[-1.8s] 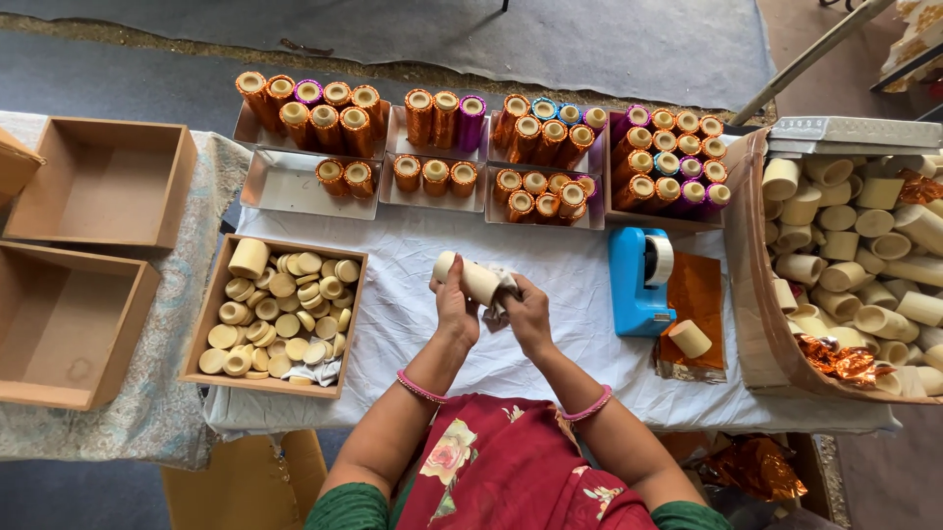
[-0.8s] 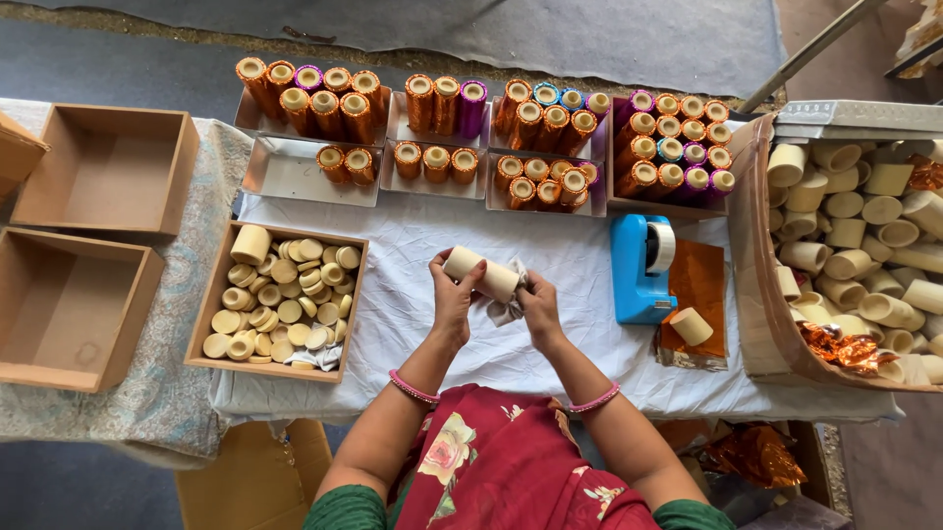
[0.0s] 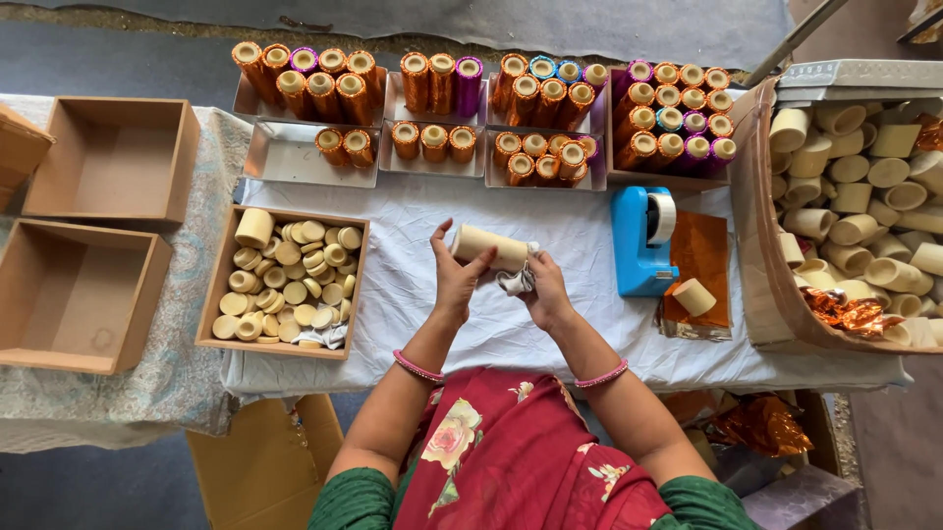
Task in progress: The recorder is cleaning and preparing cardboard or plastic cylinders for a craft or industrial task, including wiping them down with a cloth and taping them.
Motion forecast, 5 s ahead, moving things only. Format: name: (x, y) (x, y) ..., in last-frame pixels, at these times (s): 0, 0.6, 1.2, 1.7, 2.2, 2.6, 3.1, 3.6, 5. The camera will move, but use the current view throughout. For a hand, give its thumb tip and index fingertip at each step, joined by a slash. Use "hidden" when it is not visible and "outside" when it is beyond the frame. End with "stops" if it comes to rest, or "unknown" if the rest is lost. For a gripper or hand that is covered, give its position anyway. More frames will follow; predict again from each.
cream cardboard cylinder: (491, 249) (488, 259) (500, 263) (467, 242) (477, 249) (496, 257) (508, 248) (507, 242) (463, 240)
white wiping cloth: (519, 275) (552, 241) (537, 268) (498, 254) (509, 258) (533, 244) (541, 251) (539, 242) (511, 228)
left hand: (493, 249)/(455, 223) (481, 240)/(478, 254) (490, 240)/(482, 256) (453, 220)/(445, 225) (459, 219)/(462, 244) (477, 226)/(479, 252) (489, 232)/(488, 235) (500, 251)/(483, 229) (480, 259)/(460, 226)
right hand: (523, 258)/(519, 250) (544, 271)/(544, 249) (532, 269)/(527, 250) (496, 249)/(488, 242) (514, 253)/(505, 238) (525, 269)/(521, 239) (544, 248)/(536, 233) (554, 230)/(531, 227) (499, 249)/(499, 226)

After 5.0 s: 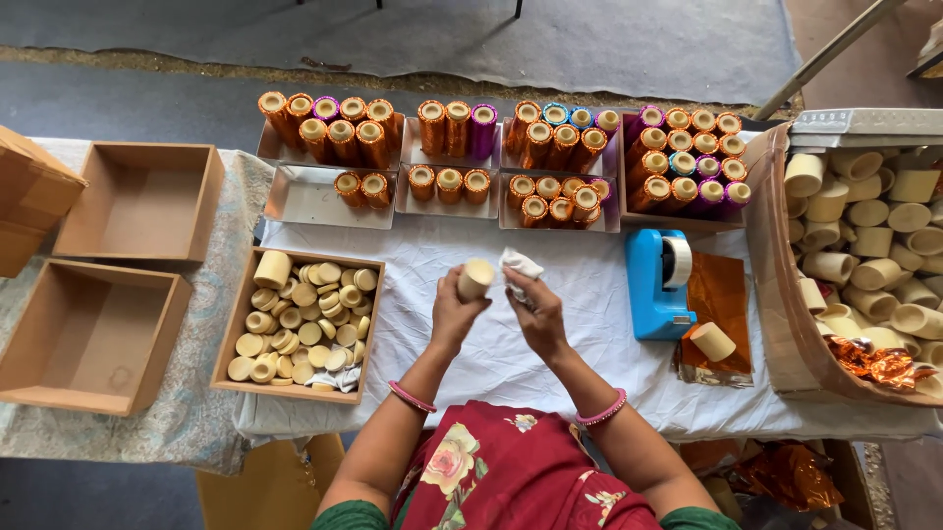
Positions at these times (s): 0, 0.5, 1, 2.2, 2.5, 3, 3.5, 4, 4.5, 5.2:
cream cardboard cylinder: (473, 281) (489, 283) (488, 292) (496, 289) stops
white wiping cloth: (520, 271) (522, 260) (502, 286) (510, 278) (507, 280) (511, 282) (506, 283) (503, 273) stops
left hand: (490, 301)/(470, 268) (495, 296)/(488, 269) (505, 298)/(500, 277) stops
right hand: (508, 291)/(508, 268) (504, 299)/(499, 273) (507, 308)/(496, 296) (507, 299)/(505, 288) (512, 291)/(508, 282) (517, 289)/(509, 282) (518, 288)/(519, 280) (500, 302)/(501, 293) (502, 302)/(493, 295) (510, 296)/(504, 289)

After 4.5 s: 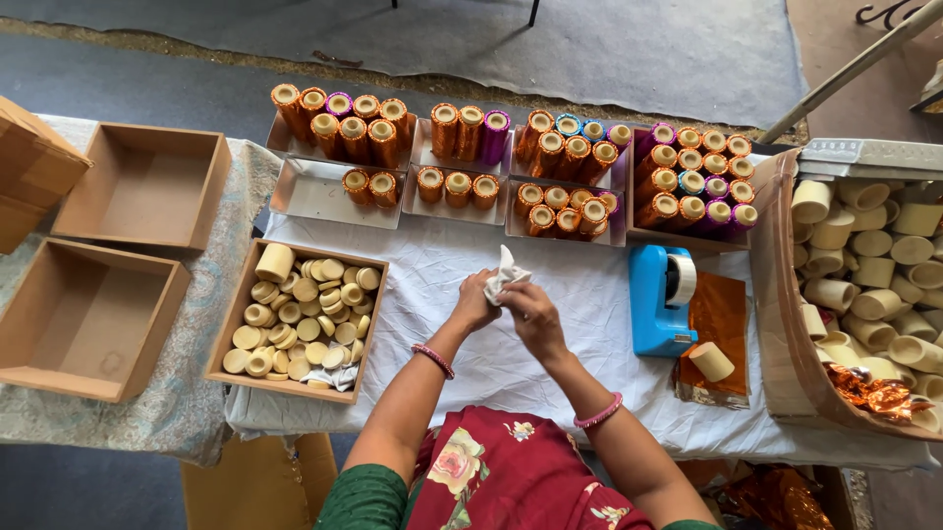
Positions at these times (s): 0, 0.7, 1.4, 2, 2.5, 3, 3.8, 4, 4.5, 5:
white wiping cloth: (505, 275) (512, 274) (510, 308) (509, 299) (505, 308) (519, 296) (514, 280) (506, 290) (517, 280) (518, 287)
right hand: (506, 304)/(498, 296) (514, 299)/(508, 291) (519, 288)/(521, 278) (512, 300)/(502, 288) (515, 294)/(509, 281) (522, 300)/(519, 296) (512, 302)/(507, 287) (512, 305)/(506, 295) (516, 297)/(510, 283) (520, 302)/(516, 296)

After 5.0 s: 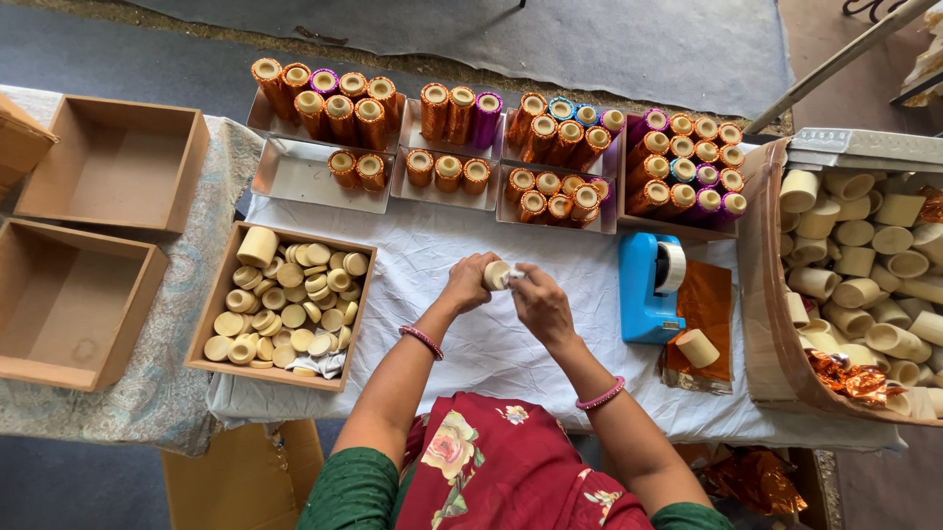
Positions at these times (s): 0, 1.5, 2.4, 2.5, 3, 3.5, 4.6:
white wiping cloth: (511, 275) (493, 293) (507, 284) (504, 275) (493, 289) (497, 302) (496, 291)
right hand: (513, 291)/(508, 284) (502, 305)/(495, 298) (512, 296)/(509, 295) (509, 287)/(505, 280) (508, 299)/(499, 294) (506, 309)/(500, 306) (511, 300)/(498, 295)

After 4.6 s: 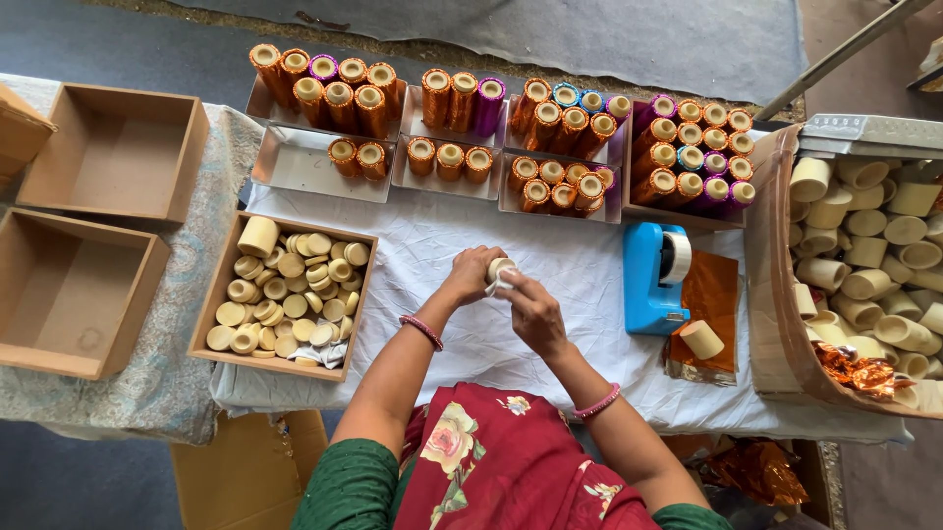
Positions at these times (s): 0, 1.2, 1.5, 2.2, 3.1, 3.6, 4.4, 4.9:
white wiping cloth: (500, 284) (496, 292) (500, 272) (516, 279) (502, 273) (518, 274) (499, 289) (498, 284)

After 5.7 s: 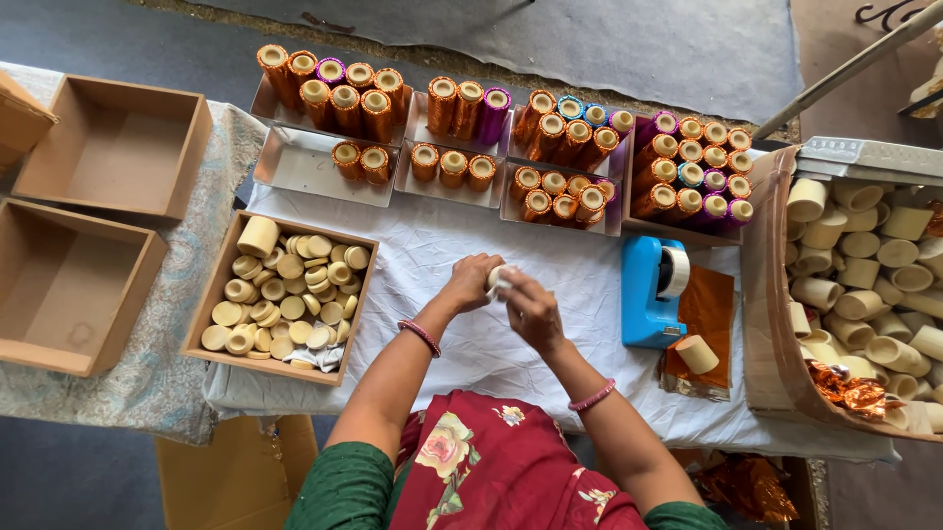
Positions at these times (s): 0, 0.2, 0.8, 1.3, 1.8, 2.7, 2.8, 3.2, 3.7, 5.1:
white wiping cloth: (500, 286) (508, 300) (528, 294) (514, 262) (497, 275) (534, 273) (525, 279) (491, 311) (497, 296) (487, 309)
left hand: (497, 292)/(503, 272) (492, 295)/(504, 273) (492, 288)/(501, 264) (501, 286)/(502, 264) (499, 287)/(494, 258) (493, 313)/(497, 279) (497, 316)/(498, 278) (496, 299)/(485, 275) (485, 301)/(490, 275) (489, 289)/(486, 268)
right hand: (513, 291)/(505, 286) (514, 305)/(506, 304) (535, 306)/(529, 298) (510, 281)/(505, 272) (494, 303)/(502, 278) (534, 266)/(544, 241) (521, 278)/(532, 251) (499, 306)/(490, 290) (504, 297)/(496, 288) (500, 307)/(490, 294)

